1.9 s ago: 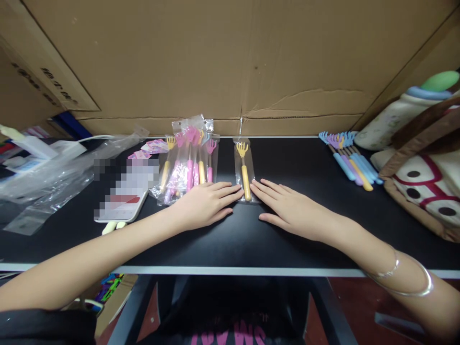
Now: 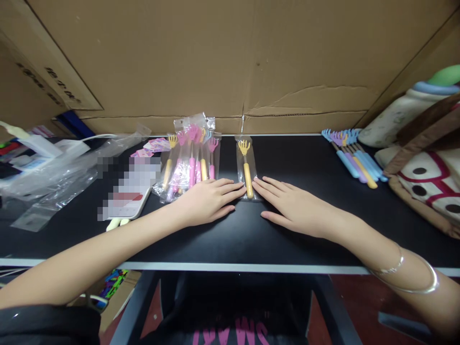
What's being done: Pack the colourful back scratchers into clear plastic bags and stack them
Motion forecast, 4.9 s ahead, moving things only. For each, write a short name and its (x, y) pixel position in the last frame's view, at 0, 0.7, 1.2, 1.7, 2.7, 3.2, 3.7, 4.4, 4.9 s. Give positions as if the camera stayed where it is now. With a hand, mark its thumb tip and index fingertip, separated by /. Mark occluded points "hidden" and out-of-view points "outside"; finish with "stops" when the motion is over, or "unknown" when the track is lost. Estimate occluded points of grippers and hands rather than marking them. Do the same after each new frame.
bagged yellow back scratcher: (247, 169) (247, 169) (247, 169) (247, 169) (243, 170) (240, 170) (237, 170) (234, 168) (238, 167)
left hand: (235, 206)/(245, 191) (235, 206)/(245, 191) (235, 206)/(245, 191) (236, 206)/(246, 190) (239, 205)/(244, 192) (239, 202)/(236, 196) (238, 200)/(233, 200) (238, 199)/(233, 196) (235, 192)/(230, 195)
right hand: (260, 213)/(250, 186) (260, 213)/(250, 185) (264, 204)/(252, 185) (263, 179)/(256, 175) (257, 200)/(253, 192) (254, 196)/(253, 197) (252, 198)/(254, 192) (241, 189)/(246, 179) (243, 185)/(251, 175)

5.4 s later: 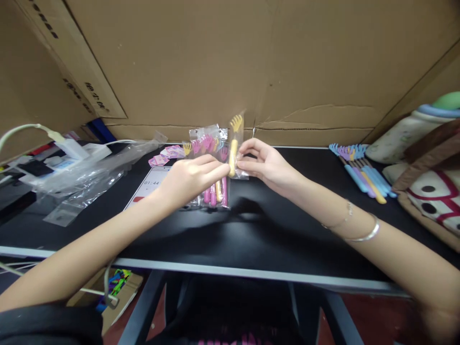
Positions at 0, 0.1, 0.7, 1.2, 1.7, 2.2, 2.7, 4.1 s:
bagged yellow back scratcher: (235, 146) (224, 143) (203, 157) (202, 162) stops
left hand: (216, 168)/(220, 175) (205, 165)/(211, 171) (188, 179)/(191, 184) (199, 188)/(204, 181) (200, 191)/(206, 183) (204, 179)/(207, 173) (250, 207)/(257, 198) (245, 209)/(256, 199)
right hand: (235, 166)/(243, 154) (224, 163)/(231, 150) (207, 179)/(208, 169) (212, 184)/(209, 179) (214, 191)/(208, 182) (238, 193)/(228, 184) (267, 201)/(255, 188) (270, 202)/(256, 189)

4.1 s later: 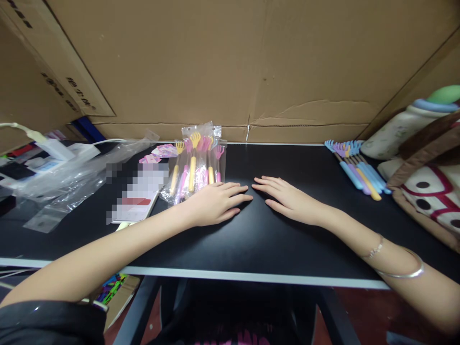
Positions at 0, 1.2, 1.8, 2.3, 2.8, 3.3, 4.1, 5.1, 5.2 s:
blue back scratcher: (343, 165) (343, 165) (343, 165) (343, 165) (346, 169) (338, 167) (306, 177) (296, 180) (296, 180)
left hand: (240, 209)/(251, 198) (239, 209)/(250, 198) (239, 209)/(250, 198) (239, 208)/(250, 199) (240, 209)/(250, 199) (240, 209)/(250, 198) (240, 209)/(249, 198) (198, 163)/(207, 162) (160, 148)/(169, 145)
right hand: (265, 201)/(251, 188) (264, 201)/(251, 188) (265, 202)/(252, 188) (317, 161)/(309, 158) (340, 166)/(341, 162) (338, 170)/(335, 165) (304, 185)/(300, 178) (293, 187)/(290, 181) (293, 187)/(290, 181)

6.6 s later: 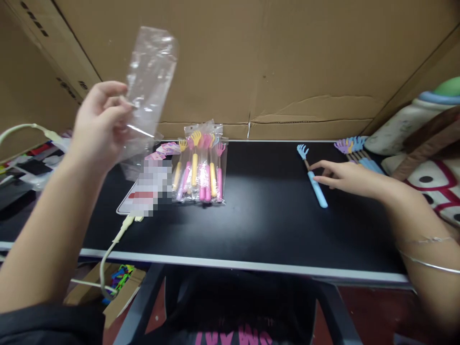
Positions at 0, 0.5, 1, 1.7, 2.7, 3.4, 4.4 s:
clear plastic bag: (146, 101) (273, 147) (298, 158) (282, 202) (276, 227) (238, 165) (245, 183)
left hand: (143, 105)/(133, 90) (264, 148)/(274, 144) (275, 170)/(282, 167) (248, 145)/(247, 133) (281, 157)/(281, 161) (224, 162)/(236, 155) (256, 192)/(257, 174)
right hand: (311, 178)/(307, 172) (284, 178)/(274, 177) (286, 167)/(286, 172) (272, 195)/(265, 186) (287, 166)/(285, 172) (277, 180)/(268, 169) (267, 203)/(251, 184)

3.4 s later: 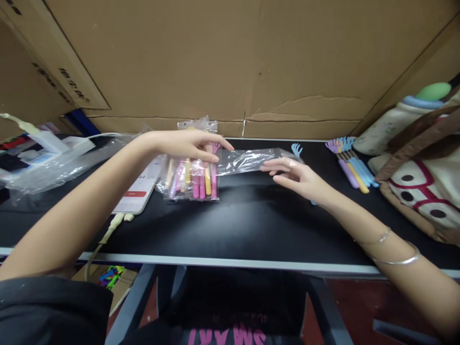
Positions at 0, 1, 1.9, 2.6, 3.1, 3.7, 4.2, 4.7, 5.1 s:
clear plastic bag: (234, 162) (240, 181) (235, 175) (237, 179) (239, 183) (238, 182) (239, 182) (241, 182) (243, 186)
left hand: (218, 159)/(231, 152) (250, 189)/(252, 172) (242, 179)/(246, 167) (239, 183)/(244, 172) (242, 187)/(247, 175) (241, 185)/(246, 173) (240, 187)/(247, 171) (239, 187)/(248, 173) (242, 192)/(252, 176)
right hand: (272, 178)/(262, 166) (261, 200)/(246, 182) (265, 191)/(254, 173) (265, 178)/(256, 174) (262, 180)/(249, 183) (262, 179)/(254, 190) (263, 179)/(254, 190) (268, 169)/(261, 176) (263, 175)/(271, 185)

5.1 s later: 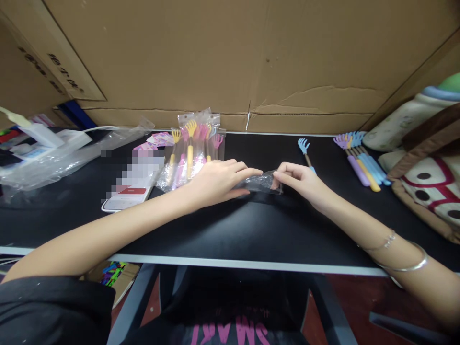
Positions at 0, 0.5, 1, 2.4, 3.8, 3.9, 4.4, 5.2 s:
left hand: (246, 190)/(258, 173) (246, 188)/(257, 174) (246, 188)/(254, 172) (241, 187)/(256, 169) (242, 187)/(258, 168) (242, 187)/(258, 168) (240, 182)/(257, 167) (239, 180)/(255, 165)
right hand: (271, 172)/(278, 182) (270, 173)/(281, 183) (268, 178)/(262, 181) (273, 180)/(251, 174) (269, 182)/(249, 179) (269, 183)/(249, 180) (273, 176)/(260, 180) (300, 166)/(311, 168)

